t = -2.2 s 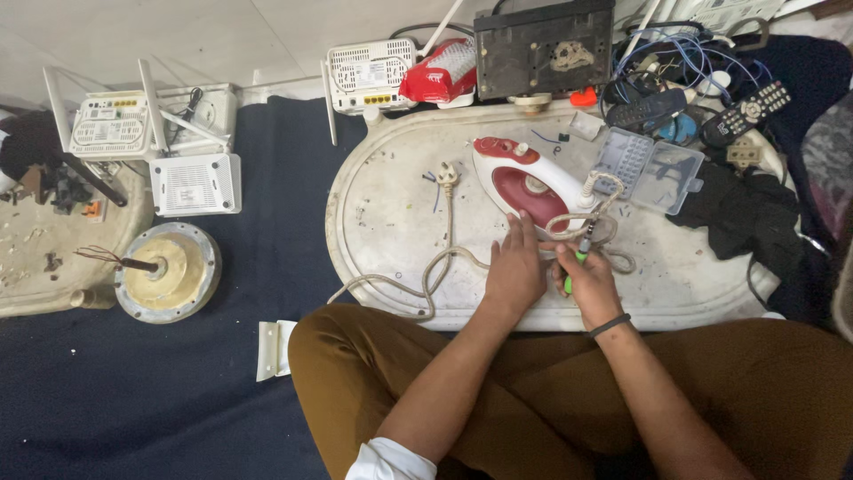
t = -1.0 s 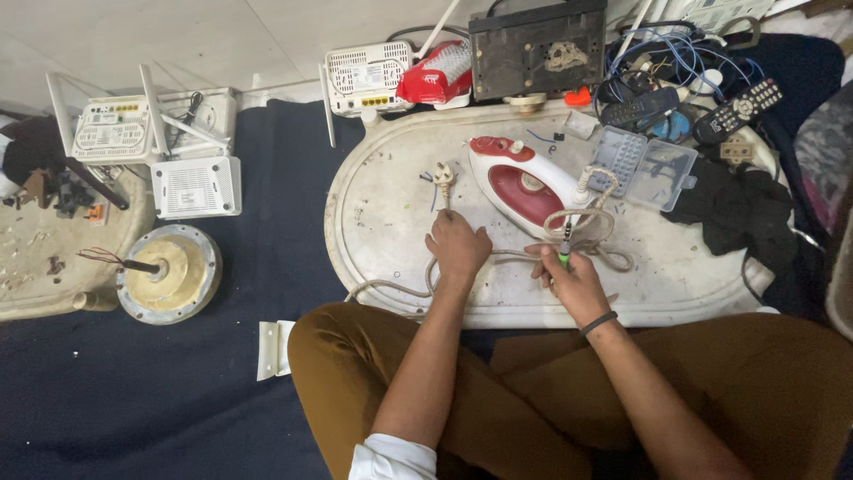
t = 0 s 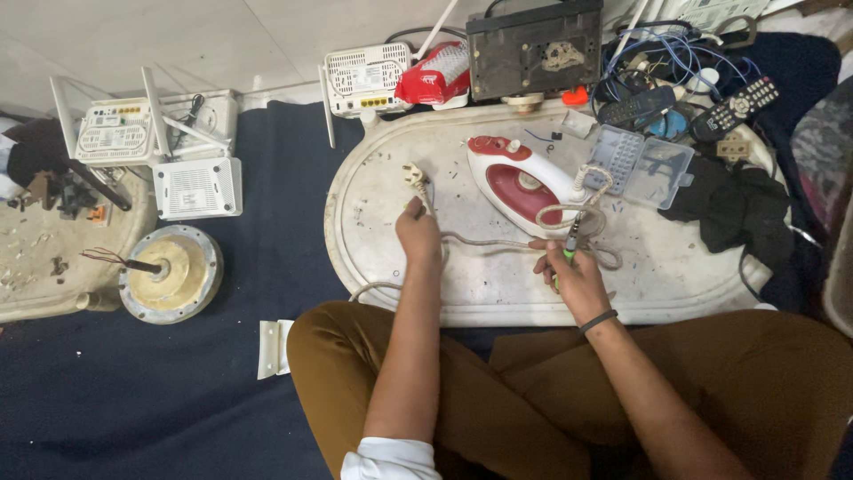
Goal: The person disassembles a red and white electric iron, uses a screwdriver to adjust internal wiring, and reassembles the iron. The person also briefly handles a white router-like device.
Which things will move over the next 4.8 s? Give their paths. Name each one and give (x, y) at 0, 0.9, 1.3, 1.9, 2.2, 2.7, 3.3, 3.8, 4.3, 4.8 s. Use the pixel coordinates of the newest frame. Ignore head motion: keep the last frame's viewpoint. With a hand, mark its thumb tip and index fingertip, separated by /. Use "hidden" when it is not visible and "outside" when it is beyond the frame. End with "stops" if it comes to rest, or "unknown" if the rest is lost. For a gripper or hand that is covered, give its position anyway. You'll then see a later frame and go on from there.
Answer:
red and white electric iron: (525, 183) (525, 183) (525, 183) (525, 183) (525, 183) (525, 183) (495, 183) stops
green-handled screwdriver: (569, 248) (556, 255) (567, 252) (575, 246) (614, 237) (602, 206) (565, 225) stops
left hand: (427, 218)/(417, 198) (524, 229)/(508, 185) (539, 248)/(531, 196) (477, 218)/(484, 190) (438, 219)/(445, 187) (492, 205)/(484, 229) (474, 196)/(463, 185) stops
right hand: (549, 244)/(530, 248) (539, 247)/(524, 228) (552, 237)/(535, 219) (561, 233)/(545, 243) (594, 227)/(580, 231) (590, 203)/(593, 178) (558, 233)/(545, 215) stops

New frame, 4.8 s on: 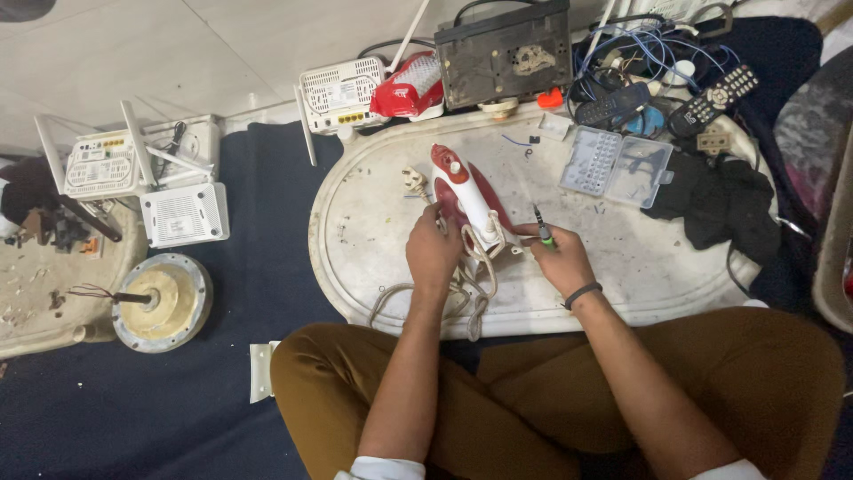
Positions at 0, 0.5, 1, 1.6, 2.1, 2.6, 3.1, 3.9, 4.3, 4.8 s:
green-handled screwdriver: (544, 232) (546, 233) (545, 232) (543, 233) (542, 231) (538, 228) (547, 203) (512, 228) (519, 234) (517, 227)
clear plastic screwdriver bit case: (616, 167) (616, 167) (616, 167) (616, 167) (616, 167) (616, 167) (610, 168) (553, 189) stops
left hand: (452, 217)/(439, 204) (452, 219)/(439, 204) (453, 223)/(439, 203) (451, 216)/(441, 203) (451, 215)/(441, 200) (450, 218)/(441, 203) (475, 217)/(487, 197) (472, 222)/(487, 201) (469, 232)/(489, 209) (470, 232)/(492, 212)
right hand: (536, 248)/(519, 231) (535, 247)/(519, 230) (534, 248)/(518, 231) (534, 247)/(516, 232) (530, 245)/(515, 231) (530, 230)/(524, 216) (560, 211)/(554, 186) (523, 225)/(514, 212) (533, 234)/(512, 219) (537, 229)/(516, 220)

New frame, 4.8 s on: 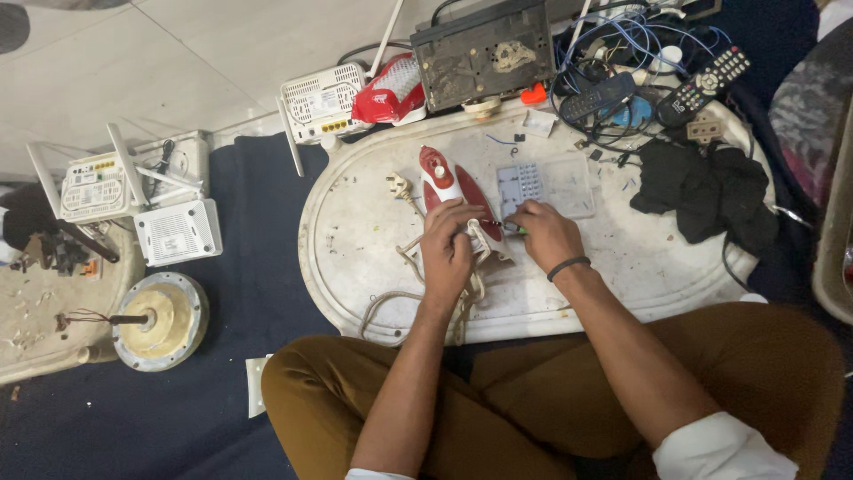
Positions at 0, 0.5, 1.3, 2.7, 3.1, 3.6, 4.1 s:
green-handled screwdriver: (510, 227) (569, 196) (513, 225) stops
clear plastic screwdriver bit case: (544, 189) (529, 176) (507, 175) (512, 180) stops
left hand: (458, 237)/(480, 214) (457, 235)/(477, 214) (458, 236)/(479, 216) (458, 231)/(450, 184) (459, 230)/(458, 188) stops
right hand: (531, 227)/(509, 220) (561, 199)/(554, 183) (518, 232)/(499, 191) (517, 235)/(494, 202) stops

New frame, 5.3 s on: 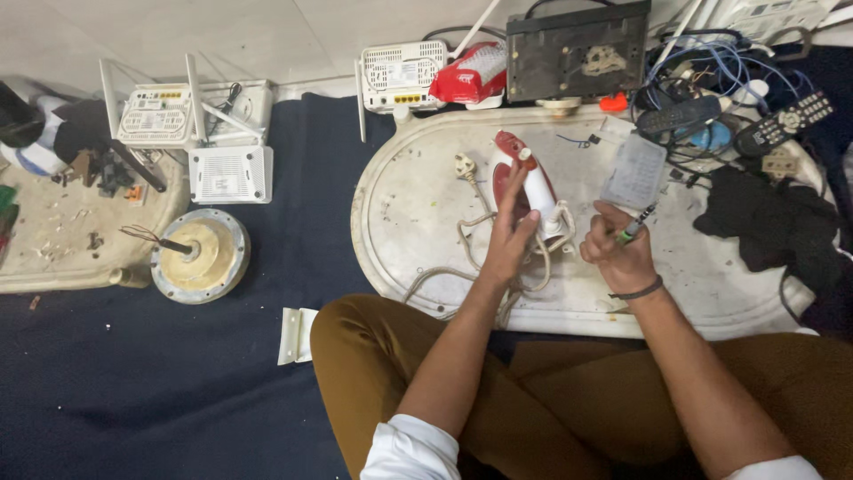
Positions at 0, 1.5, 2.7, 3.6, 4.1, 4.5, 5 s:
red and white electric iron: (530, 189) (528, 190) (522, 185) (555, 195) (588, 192) (596, 181) (593, 169)
green-handled screwdriver: (634, 227) (584, 236) (580, 223) (609, 223) (620, 228) stops
left hand: (540, 215)/(525, 168) (529, 258)/(505, 235) (498, 195)/(521, 207) (520, 206)/(544, 222) (524, 197)/(547, 239) (515, 201)/(523, 212) (543, 226)/(538, 177)
right hand: (602, 251)/(596, 206) (563, 243)/(570, 212) (556, 232)/(562, 211) (592, 229)/(594, 186) (580, 237)/(604, 194) (583, 229)/(606, 190) (587, 226)/(608, 210)

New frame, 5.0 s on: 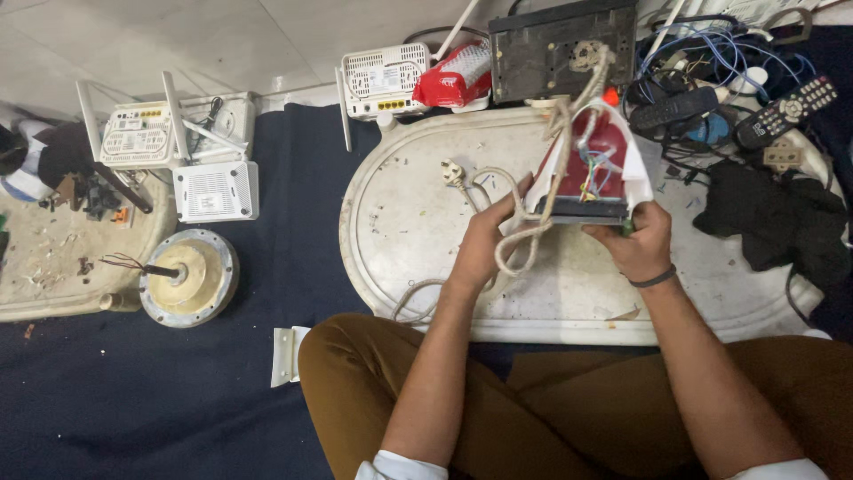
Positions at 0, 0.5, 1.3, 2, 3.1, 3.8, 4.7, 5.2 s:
red and white electric iron: (589, 168) (547, 186) (472, 179) (472, 178) (479, 180) (569, 184) (602, 186) (495, 161)
green-handled screwdriver: (628, 228) (599, 240) (604, 187) (613, 198) (593, 209) hidden hidden (607, 235)
left hand: (538, 231)/(530, 179) (544, 259)/(529, 189) (479, 228)/(466, 196) (476, 221)/(466, 192) (486, 223)/(477, 198) (563, 252)/(530, 189) (589, 251)/(562, 194) (513, 209)/(483, 170)
right hand: (586, 227)/(607, 209) (554, 248)/(567, 217) (595, 196)/(596, 180) (591, 200)/(628, 170) (569, 207)/(600, 168) (568, 237)/(580, 196) (605, 221)/(608, 196) (582, 241)/(579, 239)

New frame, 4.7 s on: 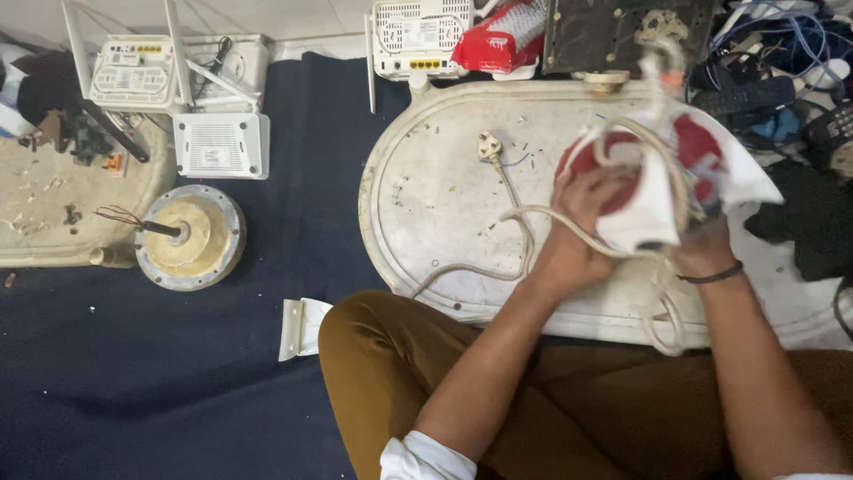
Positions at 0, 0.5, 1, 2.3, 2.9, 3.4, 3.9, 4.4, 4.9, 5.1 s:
red and white electric iron: (660, 173) (546, 136) (588, 146) (624, 187) (626, 176) (639, 171) (662, 168) (652, 174) (631, 187) (627, 188)
green-handled screwdriver: hidden (652, 226) (614, 275) (789, 182) (694, 213) (663, 228) (661, 235) (664, 254) (658, 256) (679, 253)
left hand: (640, 244)/(621, 179) (563, 192)/(529, 146) (589, 222)/(556, 155) (588, 241)/(594, 172) (616, 253)/(597, 175) (610, 260)/(593, 167) (504, 193)/(513, 187) (667, 193)/(709, 105) (637, 172)/(637, 118) (633, 175)/(625, 119)
right hand: (652, 211)/(657, 184) (625, 232)/(619, 229) (626, 305)/(630, 291) (748, 174)/(748, 168) (657, 204)/(680, 186) (658, 212)/(657, 198) (646, 223)/(662, 213) (657, 244)/(653, 236) (646, 246)/(650, 234) (667, 232)/(662, 212)

